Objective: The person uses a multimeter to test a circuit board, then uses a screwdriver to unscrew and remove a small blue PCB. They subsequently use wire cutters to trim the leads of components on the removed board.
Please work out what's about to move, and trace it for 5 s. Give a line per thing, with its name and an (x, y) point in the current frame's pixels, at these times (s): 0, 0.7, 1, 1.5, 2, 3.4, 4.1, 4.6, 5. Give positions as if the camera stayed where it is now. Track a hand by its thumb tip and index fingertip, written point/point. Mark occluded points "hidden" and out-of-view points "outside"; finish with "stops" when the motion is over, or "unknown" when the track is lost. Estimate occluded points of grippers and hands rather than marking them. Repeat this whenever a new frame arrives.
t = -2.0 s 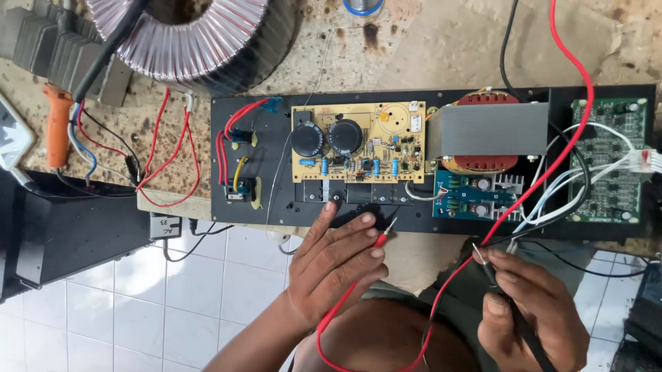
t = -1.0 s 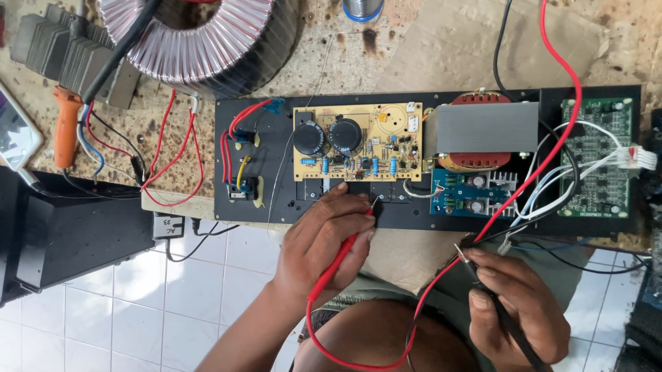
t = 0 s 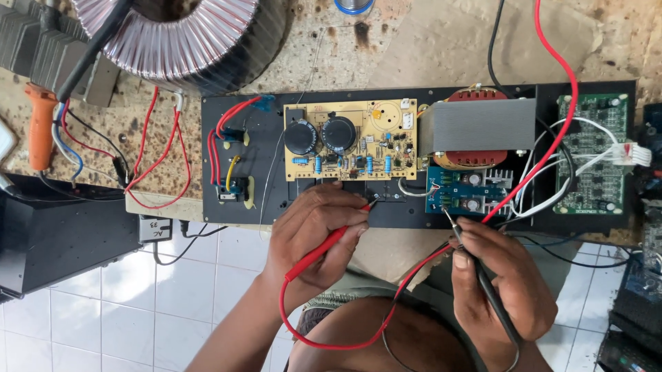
red multimeter probe: (324, 246) (311, 239) (313, 240) (312, 238) (312, 238) (330, 295) outside outside outside
black multimeter probe: (484, 279) (492, 277) (493, 279) (484, 276) (476, 280) (483, 307) outside outside outside
left hand: (358, 226)/(364, 218) (345, 224)/(352, 216) (351, 222)/(355, 214) (350, 220)/(356, 212) (348, 218)/(355, 212) (371, 286)/(381, 258) outside/(504, 339) (389, 307)/(391, 267) (356, 273)/(358, 236)
right hand: (462, 253)/(467, 237) (469, 249)/(471, 232) (468, 250)/(472, 230) (457, 247)/(465, 233) (450, 247)/(457, 232) (470, 306)/(463, 275) outside outside outside

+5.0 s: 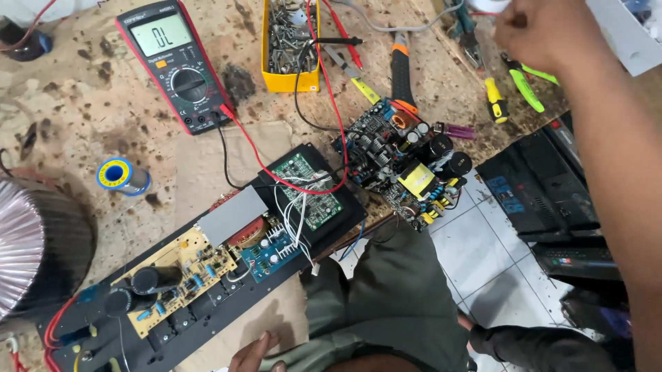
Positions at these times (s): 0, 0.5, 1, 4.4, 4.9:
yellow and black screwdriver: (495, 100) (423, 154) (294, 249) (419, 214) (327, 248)
left hand: (280, 362)/(263, 329) (263, 337)/(254, 323) (248, 304)/(249, 294) (229, 314)/(224, 308) (222, 328)/(222, 312)

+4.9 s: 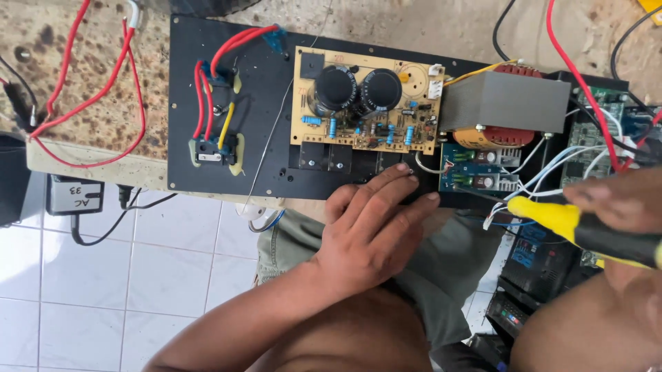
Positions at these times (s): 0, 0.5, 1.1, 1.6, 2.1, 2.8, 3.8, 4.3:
yellow and black screwdriver: (564, 220) (590, 223) outside outside hidden hidden hidden outside
left hand: (418, 213)/(433, 197) (550, 244)/(587, 192) (601, 262)/(605, 230) (528, 229)/(514, 236) (438, 209)/(431, 190) (392, 196)/(394, 178) (406, 186)/(404, 169) (474, 207)/(465, 195)
right hand: (617, 280)/(603, 195) (593, 264)/(626, 216) outside outside outside outside outside outside

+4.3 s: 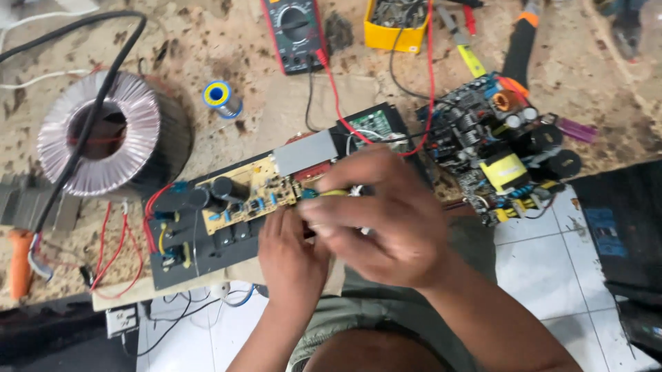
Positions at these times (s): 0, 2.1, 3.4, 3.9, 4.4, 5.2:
yellow and black screwdriver: (326, 195) hidden (350, 253) stops
small blue circuit board: (310, 193) (320, 200) (327, 207) (326, 205) (334, 205) (326, 204)
left hand: (315, 222)/(305, 217) (321, 212)/(314, 190) (280, 198)/(306, 191) (276, 197)/(304, 194) (270, 233)/(285, 229) (300, 232)/(311, 214)

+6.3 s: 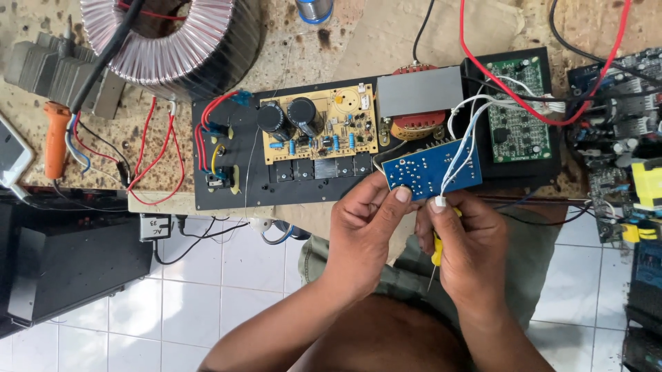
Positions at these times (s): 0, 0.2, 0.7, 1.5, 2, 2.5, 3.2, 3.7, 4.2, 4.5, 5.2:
yellow and black screwdriver: (441, 240) (465, 267) outside outside hidden hidden hidden hidden hidden hidden hidden
small blue circuit board: (431, 170) (430, 168) (417, 172) (412, 175) (426, 166) (425, 163) (428, 171) (431, 167) (428, 163) (428, 169) (440, 169)
orange and black wire cutters: hidden hidden outside outside hidden hidden (423, 226) (416, 224) (429, 215) (449, 217) (489, 192)
left hand: (407, 192)/(423, 177) (403, 187)/(417, 172) (392, 185)/(402, 172) (389, 188)/(392, 174) (396, 179)/(402, 166) (395, 175)/(408, 153) (389, 174)/(411, 145) (386, 171)/(416, 146) (400, 176)/(419, 143) (391, 177)/(410, 153) (380, 195)/(385, 204)
right hand: (435, 200)/(430, 224) (481, 245)/(444, 243) outside outside unknown

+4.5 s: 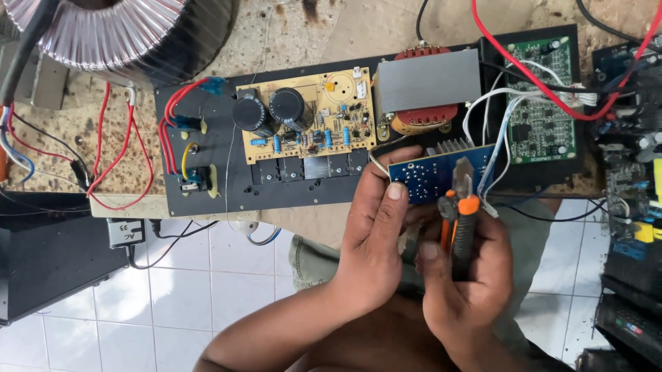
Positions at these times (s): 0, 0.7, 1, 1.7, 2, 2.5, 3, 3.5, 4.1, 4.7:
small blue circuit board: (441, 176) (453, 173) (464, 168) (461, 152) (461, 152) (452, 163) (457, 159) (459, 165) (461, 171) (417, 184)
orange and black wire cutters: (461, 227) (512, 203) (534, 188) (469, 238) (443, 243) (414, 244) (412, 244) (485, 239) (586, 183) (556, 235)
left hand: (397, 186)/(417, 154) (386, 210)/(390, 216) (416, 213)/(398, 127) (432, 192)/(431, 108) (414, 190)/(428, 112) (401, 206)/(427, 116) (420, 197)/(431, 108) (421, 210)/(444, 112) (377, 262)/(399, 231) (404, 185)/(415, 143)
right hand: (431, 243)/(458, 206) (456, 201)/(512, 176) (469, 193)/(514, 184) (476, 266)/(483, 210) (430, 269)/(459, 210) (399, 271)/(424, 218) (399, 268)/(420, 211) (449, 247)/(487, 215) (508, 179)/(553, 173) (501, 227)/(527, 203)

